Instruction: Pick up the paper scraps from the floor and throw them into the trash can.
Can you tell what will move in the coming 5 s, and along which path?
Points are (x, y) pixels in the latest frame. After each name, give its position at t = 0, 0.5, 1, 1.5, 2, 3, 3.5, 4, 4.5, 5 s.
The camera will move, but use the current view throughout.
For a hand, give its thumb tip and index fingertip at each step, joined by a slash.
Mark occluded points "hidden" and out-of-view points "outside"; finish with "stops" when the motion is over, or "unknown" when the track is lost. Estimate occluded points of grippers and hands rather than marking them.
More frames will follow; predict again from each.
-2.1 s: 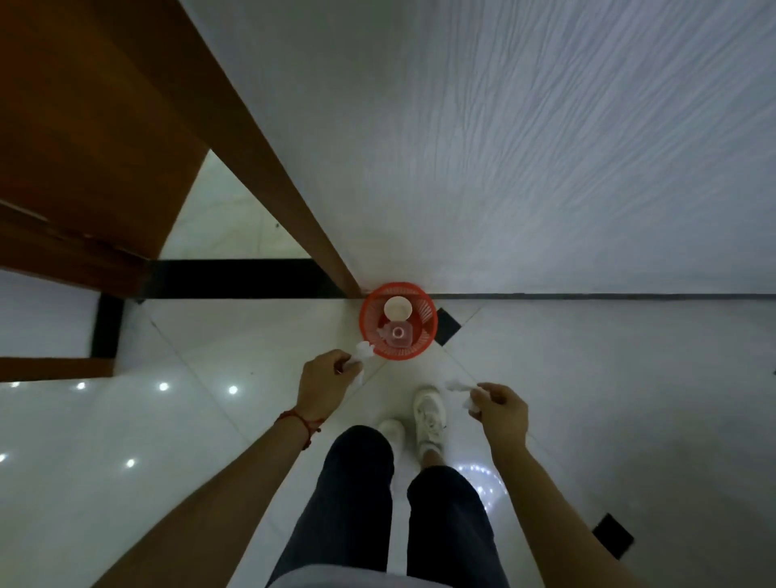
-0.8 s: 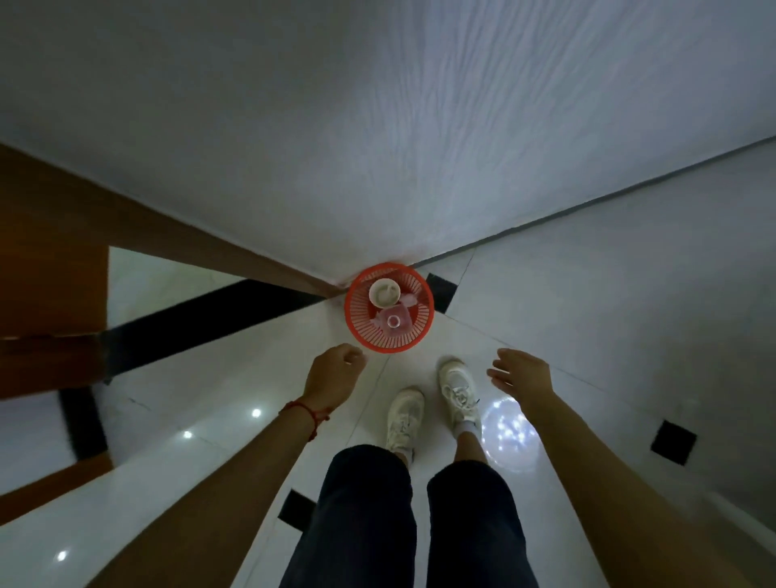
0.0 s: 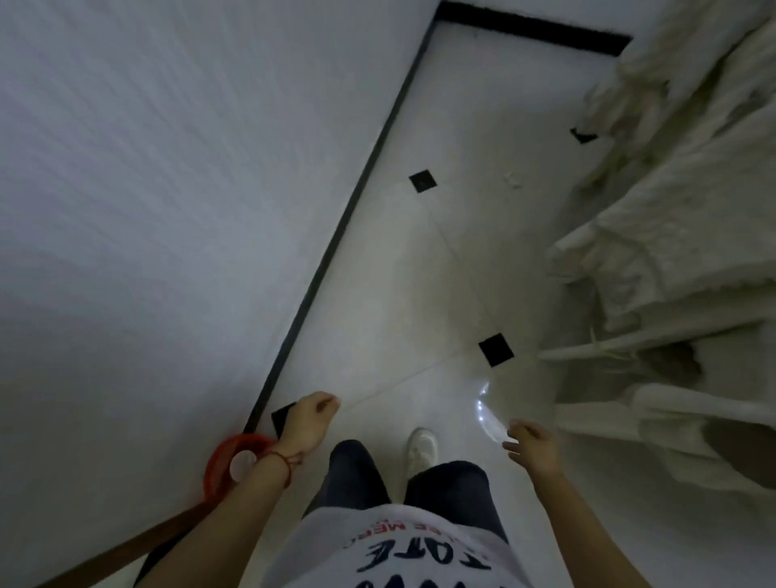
small white paper scrap: hidden (477, 320) (477, 320) (477, 320) (465, 325) (503, 197) (553, 124) (581, 45) (551, 79) (526, 160)
left hand: (337, 403)/(340, 407) (382, 292)/(389, 296) (432, 211)/(430, 219) (430, 283)/(428, 289) (414, 305)/(411, 311) (418, 164)/(417, 170) (454, 85)/(452, 94) (479, 19)/(482, 25) (518, 35)/(518, 43) (504, 149)/(506, 149)
right hand: (510, 427)/(504, 427) (531, 323)/(527, 324) (499, 289)/(498, 293) (472, 308)/(479, 308) (467, 324)/(468, 325) (498, 195)/(497, 195) (549, 124)/(545, 122) (580, 44)/(577, 45) (546, 82)/(547, 77) (524, 159)/(525, 158)

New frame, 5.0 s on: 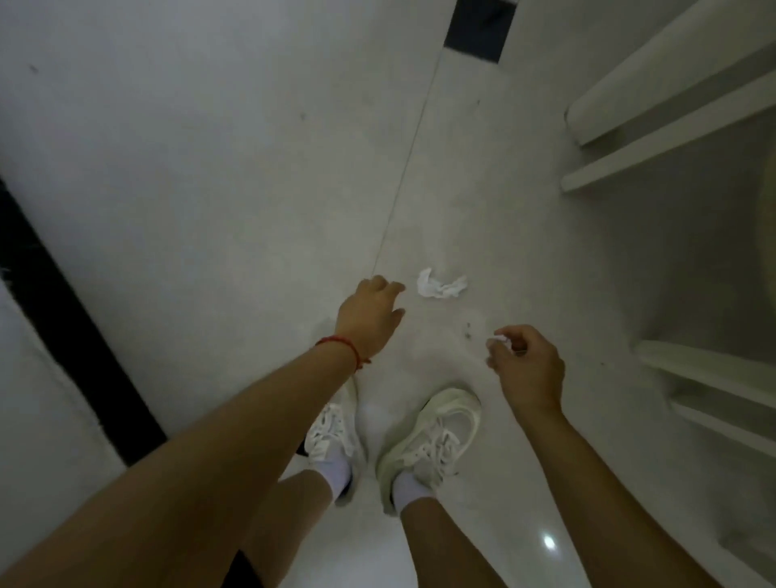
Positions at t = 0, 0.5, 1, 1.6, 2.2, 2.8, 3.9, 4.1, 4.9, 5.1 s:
long twisted white paper scrap: (440, 286) (448, 295) (399, 276) hidden hidden hidden hidden hidden hidden outside
left hand: (400, 303)/(397, 280) (422, 298)/(427, 294) (354, 297)/(364, 294) unknown

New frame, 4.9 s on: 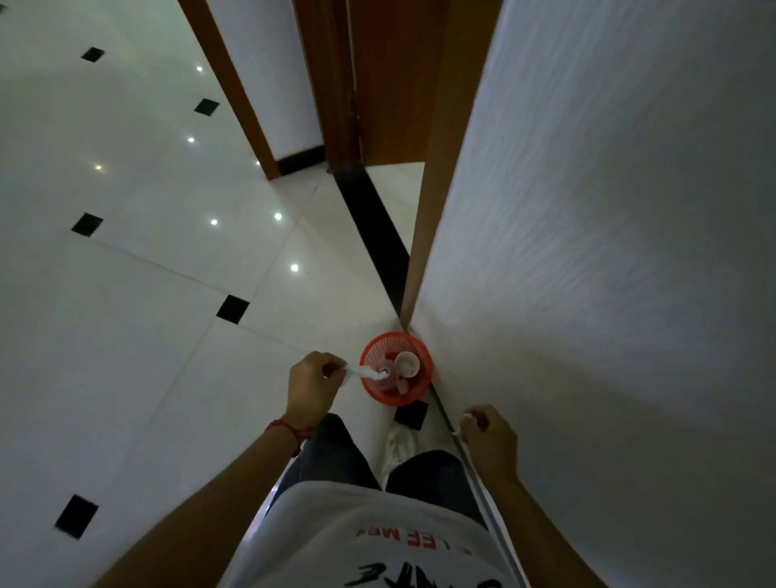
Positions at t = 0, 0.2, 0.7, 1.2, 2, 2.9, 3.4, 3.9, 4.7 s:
small white paper scrap: (464, 422) (459, 400) (401, 402) (386, 389) hidden hidden hidden hidden hidden
long twisted white paper scrap: (367, 372) (370, 352) (351, 325) (365, 345) hidden hidden hidden hidden hidden
left hand: (341, 368)/(340, 365) (344, 345)/(345, 342) (337, 307)/(339, 308) (351, 337)/(353, 338) (357, 357)/(360, 354) (389, 548)/(394, 540) outside outside unknown
right hand: (466, 416)/(462, 416) (460, 395)/(457, 393) (401, 401)/(400, 398) (389, 389)/(387, 388) (375, 411)/(388, 415) outside outside outside unknown

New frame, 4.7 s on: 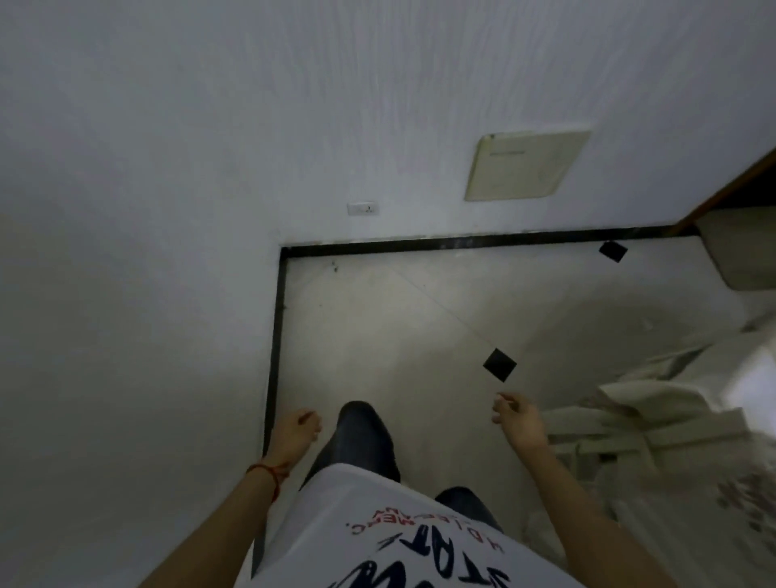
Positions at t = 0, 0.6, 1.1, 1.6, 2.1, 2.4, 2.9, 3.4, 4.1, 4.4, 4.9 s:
crumpled white paper scrap: (647, 325) (647, 325) (647, 325) (647, 325) (647, 325) (647, 325) (635, 324) (661, 294) (772, 258) (737, 258) (548, 229)
left hand: (317, 418)/(323, 427) (448, 184)/(447, 194) (591, 163)/(583, 173) (704, 143)/(705, 146) (745, 197)/(736, 204) (670, 254)/(663, 257) (618, 278)/(611, 280) (680, 259)/(678, 261) outside outside (700, 235)/(695, 225)
right hand: (496, 399)/(495, 400) (569, 308)/(563, 308) (686, 270)/(677, 270) (770, 246)/(756, 255) (743, 273)/(736, 280) (675, 308)/(673, 314) (637, 321)/(638, 324) (665, 292)/(662, 293) outside (749, 255)/(738, 252) (549, 231)/(558, 226)

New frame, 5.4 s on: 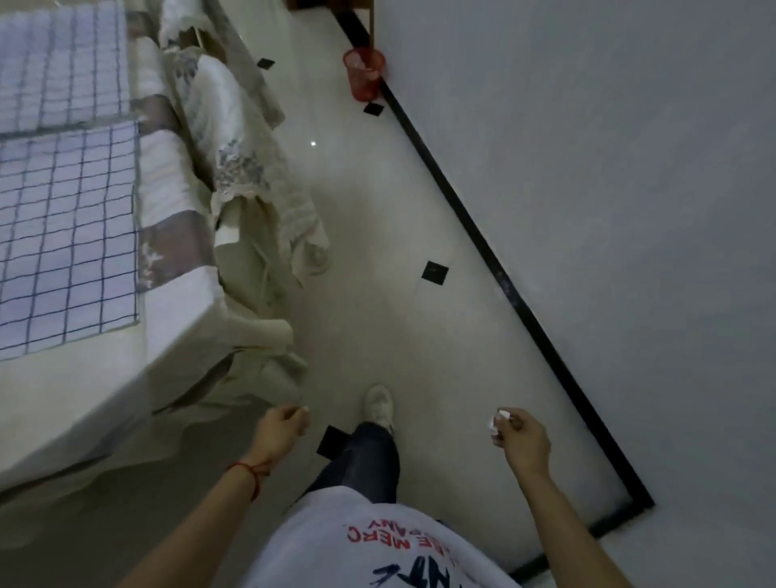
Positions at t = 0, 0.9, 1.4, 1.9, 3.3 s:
crumpled white paper scrap: (498, 421) (500, 162) (429, 49) (408, 4) outside
left hand: (306, 410)/(309, 428) (374, 146)/(380, 150) (333, 82)/(340, 82) outside outside
right hand: (497, 418)/(493, 416) (498, 161)/(495, 161) (428, 46)/(425, 43) (406, 2)/(403, 1) outside

